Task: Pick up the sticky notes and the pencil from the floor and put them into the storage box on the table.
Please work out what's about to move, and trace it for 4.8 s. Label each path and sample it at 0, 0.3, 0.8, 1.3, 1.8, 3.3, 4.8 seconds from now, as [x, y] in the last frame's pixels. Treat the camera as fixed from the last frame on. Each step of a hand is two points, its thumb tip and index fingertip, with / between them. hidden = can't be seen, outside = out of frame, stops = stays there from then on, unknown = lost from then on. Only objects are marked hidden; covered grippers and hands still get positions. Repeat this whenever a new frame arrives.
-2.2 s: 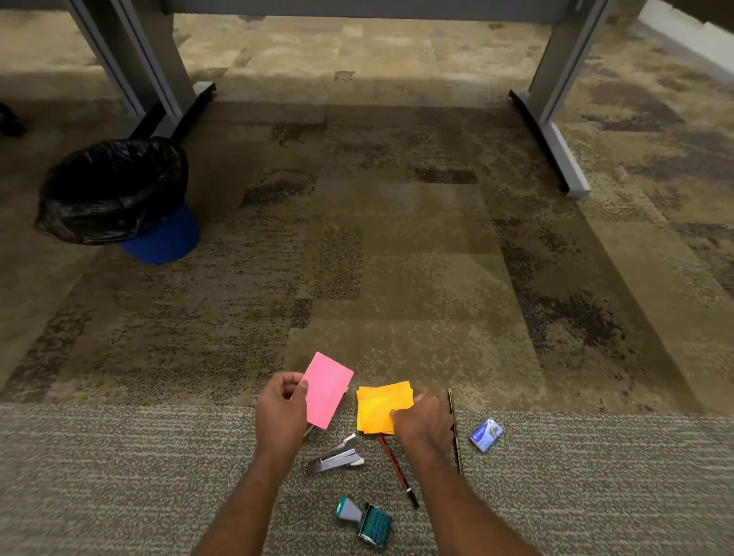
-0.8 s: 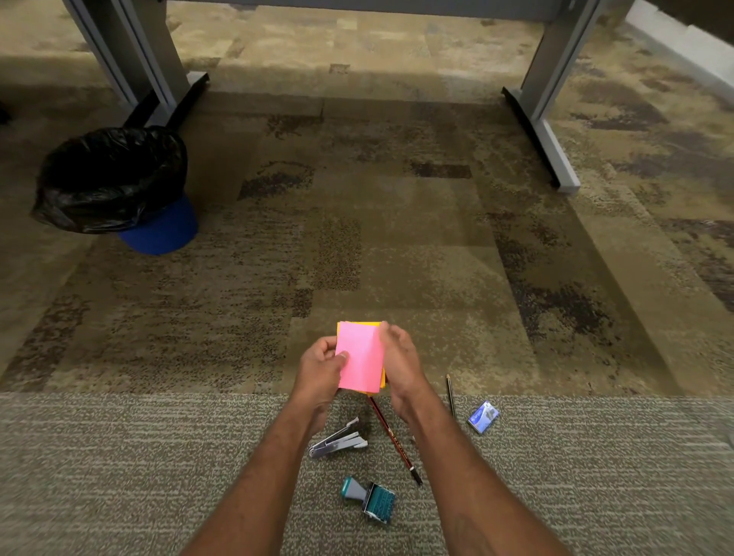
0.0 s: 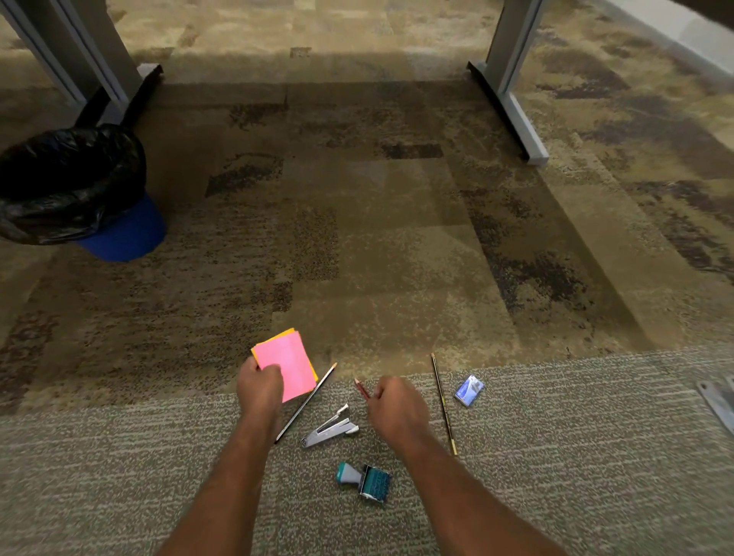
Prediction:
pink sticky notes: [287, 366] [285, 383] [292, 393] [283, 402] [287, 402] [264, 399] hidden
yellow-orange sticky notes: [288, 335] [293, 350] [311, 384] [303, 391] [304, 385] [282, 391] hidden
bunch of pencils: [365, 392] [362, 391] [441, 366] [424, 349] [329, 408] [301, 384] hidden
left hand: [272, 374]/[276, 357] [270, 384]/[275, 377] [278, 389]/[277, 390] [270, 398]/[271, 396] [273, 400]/[281, 396] [253, 407]/[270, 396] unknown
right hand: [375, 399]/[375, 399] [365, 400]/[365, 398] [441, 378]/[442, 377] [421, 356]/[422, 365] [334, 384]/[339, 387] [301, 373]/[305, 366] unknown

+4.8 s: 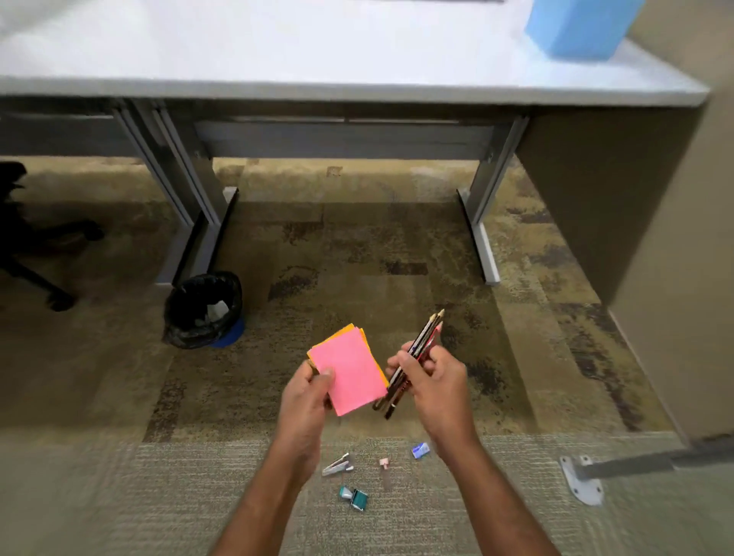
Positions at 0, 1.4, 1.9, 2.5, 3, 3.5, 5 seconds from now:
pink sticky notes: [349, 370] outside outside outside outside outside outside
yellow-orange sticky notes: [356, 335] outside outside outside outside outside outside
bunch of pencils: [412, 362] outside outside outside outside stops
left hand: [333, 366]/[342, 352] outside outside outside outside outside outside
right hand: [402, 352]/[403, 351] outside outside outside outside outside outside

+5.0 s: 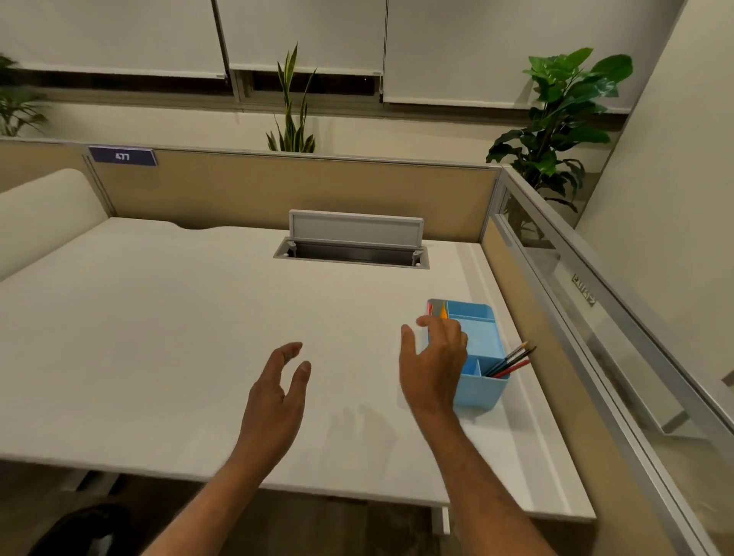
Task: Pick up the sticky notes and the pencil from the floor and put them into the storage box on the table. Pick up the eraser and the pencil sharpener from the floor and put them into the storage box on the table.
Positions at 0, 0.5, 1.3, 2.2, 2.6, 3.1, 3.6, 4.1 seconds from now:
left hand: [304, 366]/[300, 343] outside unknown
right hand: [404, 330]/[414, 327] outside unknown

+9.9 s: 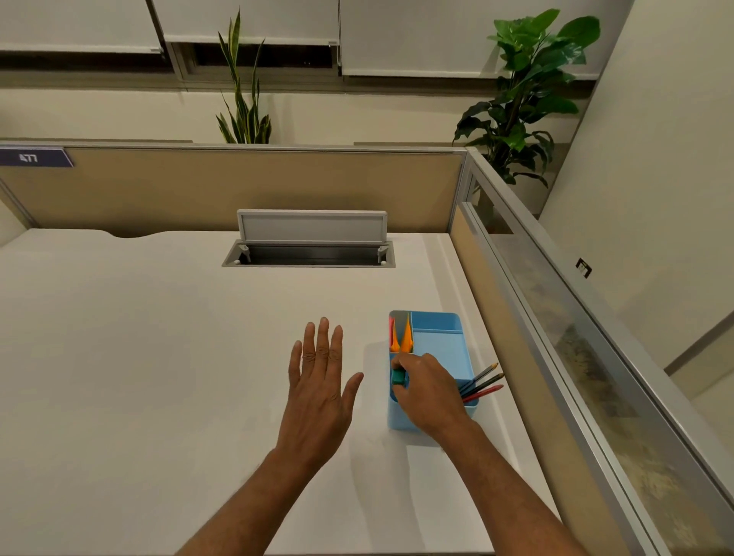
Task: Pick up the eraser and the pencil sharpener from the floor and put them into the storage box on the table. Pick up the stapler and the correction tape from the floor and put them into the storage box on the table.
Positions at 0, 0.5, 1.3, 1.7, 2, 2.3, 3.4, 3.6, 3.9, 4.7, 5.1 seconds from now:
left hand: [357, 372]/[335, 327] [321, 390]/[297, 342] outside unknown
right hand: [391, 381]/[392, 364] [396, 387]/[394, 371] outside unknown

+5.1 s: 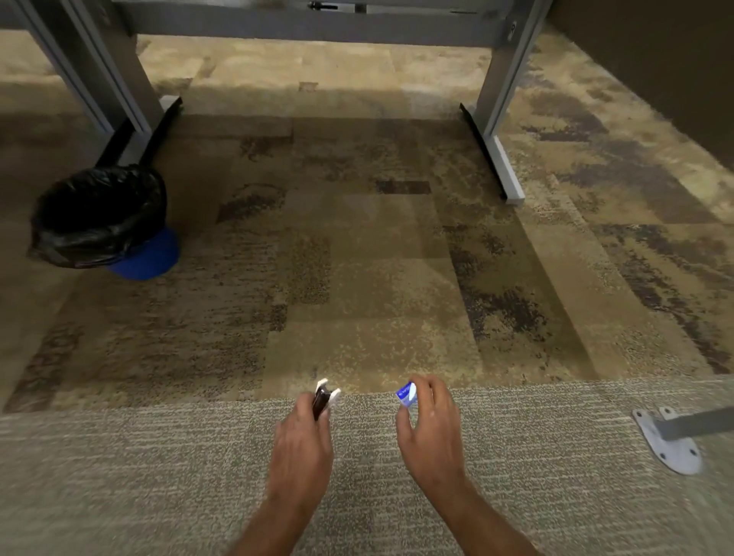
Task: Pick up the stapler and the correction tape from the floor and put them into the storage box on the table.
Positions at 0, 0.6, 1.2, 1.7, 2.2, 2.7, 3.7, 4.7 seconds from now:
small silver-white stapler: [323, 398] hidden hidden hidden hidden outside outside outside
small blue and white packet: [407, 394] hidden hidden hidden hidden outside outside hidden

